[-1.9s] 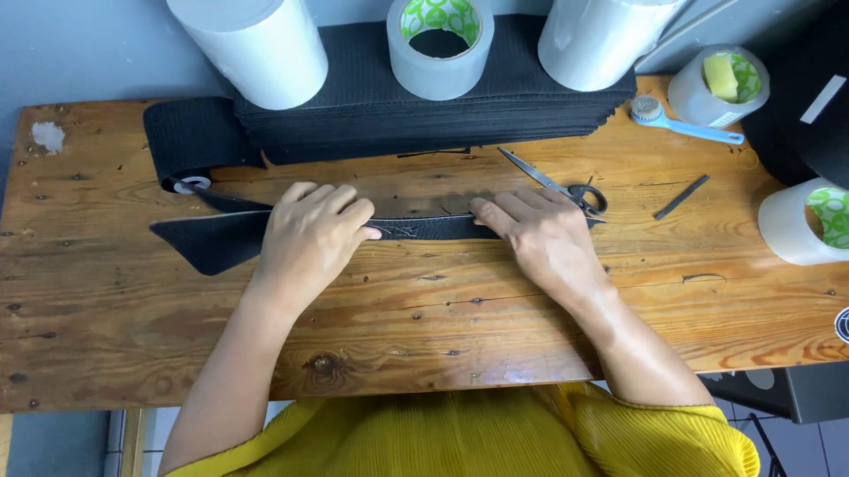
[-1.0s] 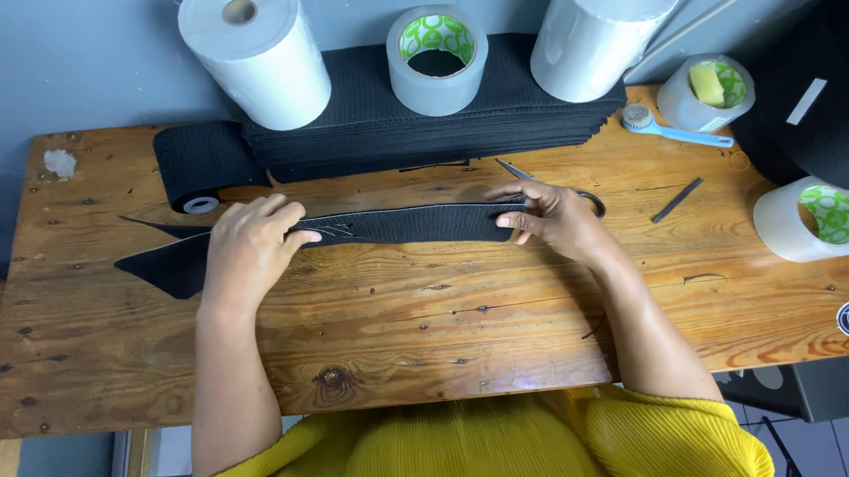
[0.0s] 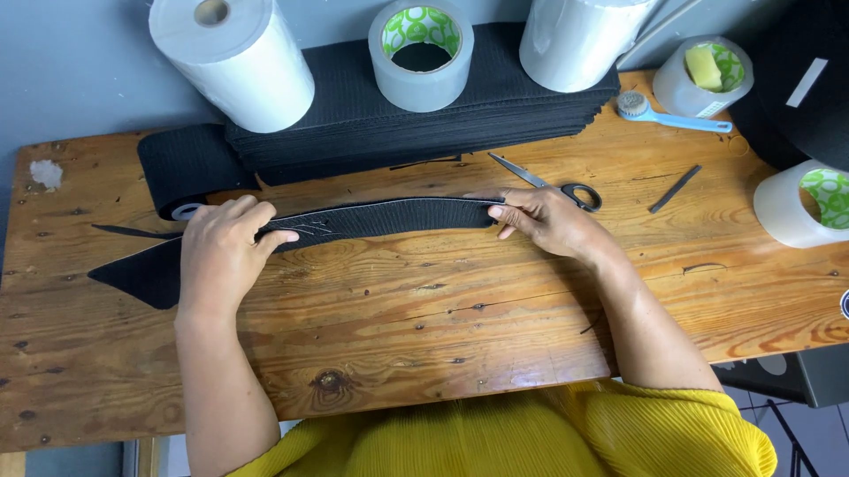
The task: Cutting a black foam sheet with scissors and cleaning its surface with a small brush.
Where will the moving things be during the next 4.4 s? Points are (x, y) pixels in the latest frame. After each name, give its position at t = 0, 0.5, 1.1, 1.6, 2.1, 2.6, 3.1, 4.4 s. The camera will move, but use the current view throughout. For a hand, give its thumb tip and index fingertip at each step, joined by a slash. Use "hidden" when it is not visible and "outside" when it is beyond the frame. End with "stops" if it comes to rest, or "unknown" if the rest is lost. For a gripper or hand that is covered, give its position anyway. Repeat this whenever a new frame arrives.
black foam strip with logo cutout and white printed backing: (312, 227) (313, 228) (314, 229) (315, 228) (316, 234) (317, 227) (318, 228) (392, 214)
plain black foam strip: (312, 212) (311, 213) (312, 214) (313, 212) (313, 215) (314, 208) (314, 208) (388, 194)
left hand: (292, 237)/(270, 227) (292, 236)/(270, 227) (293, 237)/(272, 227) (294, 235)/(271, 224) (295, 236)/(273, 222) (292, 224)/(266, 226) (293, 224)/(267, 227) (242, 243)/(216, 233)
right hand: (498, 214)/(479, 200) (505, 216)/(488, 201) (494, 206)/(470, 192) (499, 204)/(478, 197) (497, 204)/(491, 220) (498, 200)/(503, 215) (498, 198)/(506, 206) (581, 166)/(588, 175)

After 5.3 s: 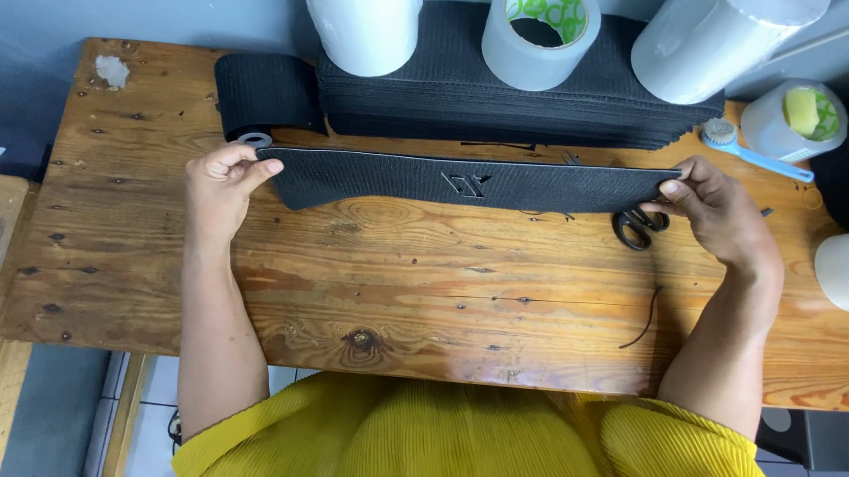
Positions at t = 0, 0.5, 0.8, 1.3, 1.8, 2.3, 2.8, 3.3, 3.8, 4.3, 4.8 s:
black foam strip with logo cutout and white printed backing: (464, 183) (464, 184) (463, 185) (449, 189) (439, 212) (472, 223) (466, 219) (465, 188) (413, 240) (461, 227) (428, 192)
plain black foam strip: hidden hidden hidden hidden hidden hidden hidden (484, 238) (565, 175) (568, 156) (459, 242)
left hand: (279, 163)/(260, 171) (276, 164)/(257, 174) (276, 164)/(263, 171) (261, 156)/(246, 161) (263, 171)/(253, 176) (313, 188)/(290, 200) (306, 175)/(304, 158) (293, 162)/(290, 150) (259, 180)/(262, 161) (307, 180)/(303, 167) (242, 138)/(244, 120)
right hand: (667, 183)/(671, 191) (667, 183)/(671, 193) (666, 185)/(672, 195) (662, 194)/(669, 201) (629, 211)/(644, 226) (653, 219)/(662, 236) (644, 215)/(662, 225) (678, 170)/(679, 173) (778, 156)/(777, 154) (824, 163)/(828, 164) (626, 186)/(620, 190)

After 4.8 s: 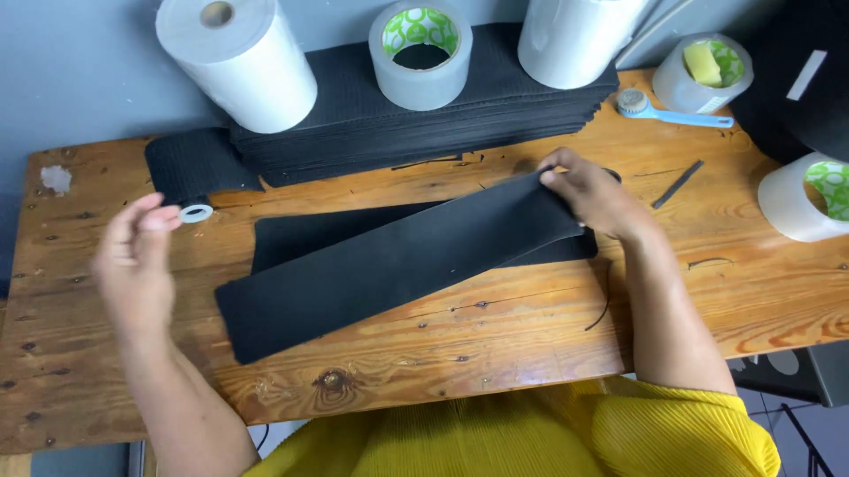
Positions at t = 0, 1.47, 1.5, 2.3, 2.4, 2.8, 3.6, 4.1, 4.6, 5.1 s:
black foam strip with logo cutout and white printed backing: (358, 223) (552, 238) (553, 238) (543, 236) (542, 240) (479, 212) (479, 212) (479, 212) (479, 212) (399, 197)
plain black foam strip: (405, 262) (367, 239) (367, 239) (363, 242) (363, 242) (370, 247) (359, 249) (357, 247) (358, 240) (355, 254)
black-handled scissors: hidden (552, 184) (553, 184) (579, 182) (573, 186) (579, 175) stops
small light blue brush: (669, 115) (669, 115) (669, 115) (669, 115) (669, 115) (669, 115) (669, 115) (692, 111) (506, 176) (516, 170)
left hand: (157, 216)/(158, 199) (411, 283)/(406, 215) (410, 281)/(405, 214) (408, 289)/(403, 218) (407, 288)/(403, 218) (405, 295)/(410, 229) (390, 290)/(410, 230) (391, 286)/(408, 225) (392, 282)/(394, 221) (387, 266)/(390, 205)
right hand: (544, 173)/(542, 178) (531, 188)/(532, 188) (534, 185)/(536, 179) (542, 181)/(553, 166) (534, 188)/(543, 175) (498, 191)/(507, 182) (659, 136)/(658, 104) (706, 116)/(694, 124) (505, 187)/(512, 168) (503, 211)/(514, 169)

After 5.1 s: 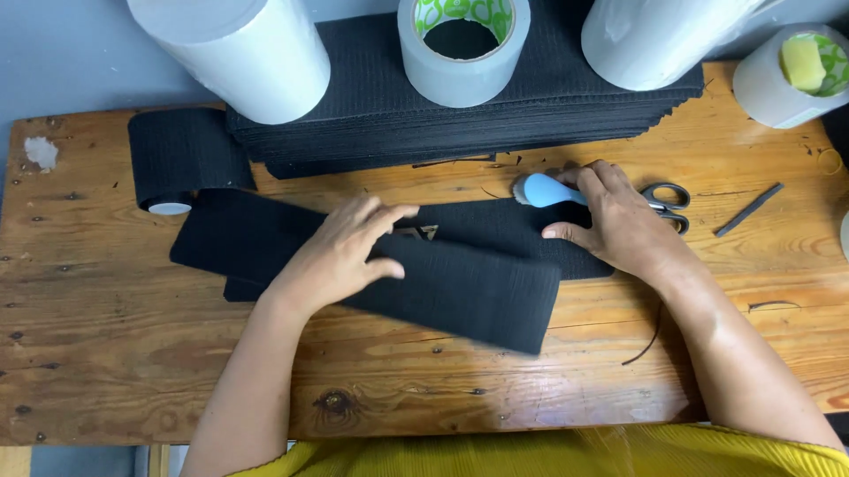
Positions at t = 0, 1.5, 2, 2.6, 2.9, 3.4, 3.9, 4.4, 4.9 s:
black foam strip with logo cutout and white printed backing: (427, 232) (449, 252) (460, 294) (448, 322) (448, 322) (448, 322) (453, 231) (456, 302) (456, 302)
plain black foam strip: (367, 268) (282, 192) (339, 257) (369, 282) (383, 280) (423, 300) (395, 279) (411, 279) (416, 267)
small light blue brush: (570, 195) (530, 286) (530, 294) (709, 252) (579, 247) (603, 226) (564, 221) (574, 206) (554, 223)
left hand: (403, 283)/(411, 214) (165, 252)/(165, 228) (290, 233)/(287, 219) (370, 234)/(381, 227) (401, 247)/(399, 231) (448, 313)/(454, 234) (392, 323)/(433, 252) (413, 327)/(440, 250) (434, 309)/(458, 246)
right hand: (541, 228)/(559, 178) (566, 276)/(492, 275) (542, 281)/(488, 295) (634, 267)/(625, 273) (576, 241)/(532, 248) (596, 232)/(563, 213) (568, 229)/(536, 209) (578, 218)/(556, 198) (546, 239)/(527, 200)

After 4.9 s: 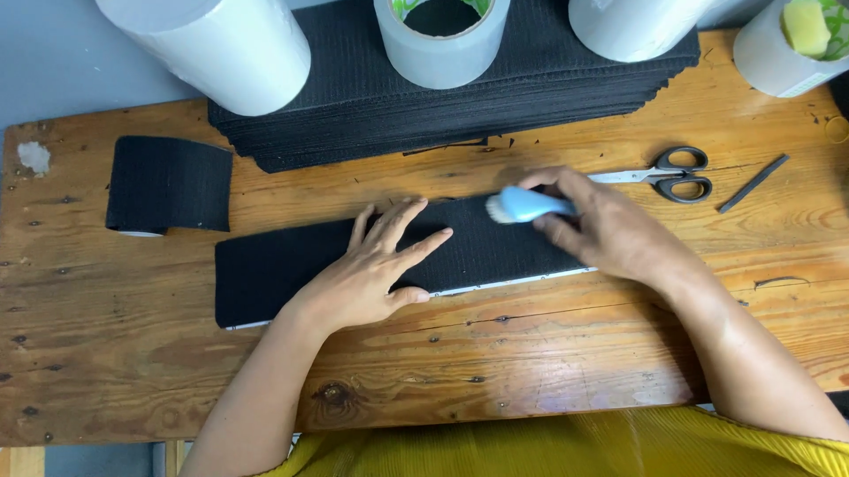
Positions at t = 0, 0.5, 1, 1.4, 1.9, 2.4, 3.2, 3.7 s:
plain black foam strip: (409, 256) (418, 246) stops
small light blue brush: (547, 204) (503, 221) (502, 250) (490, 273) (501, 241) (515, 222) (509, 243) (496, 273)
left hand: (429, 297)/(450, 232) (438, 294)/(440, 220) stops
right hand: (539, 221)/(518, 182) (503, 233)/(480, 221) (525, 257)/(474, 248) (515, 282)/(463, 274) (522, 252)/(484, 242) (526, 231)/(496, 221) (515, 244)/(485, 238) (508, 274)/(467, 268)

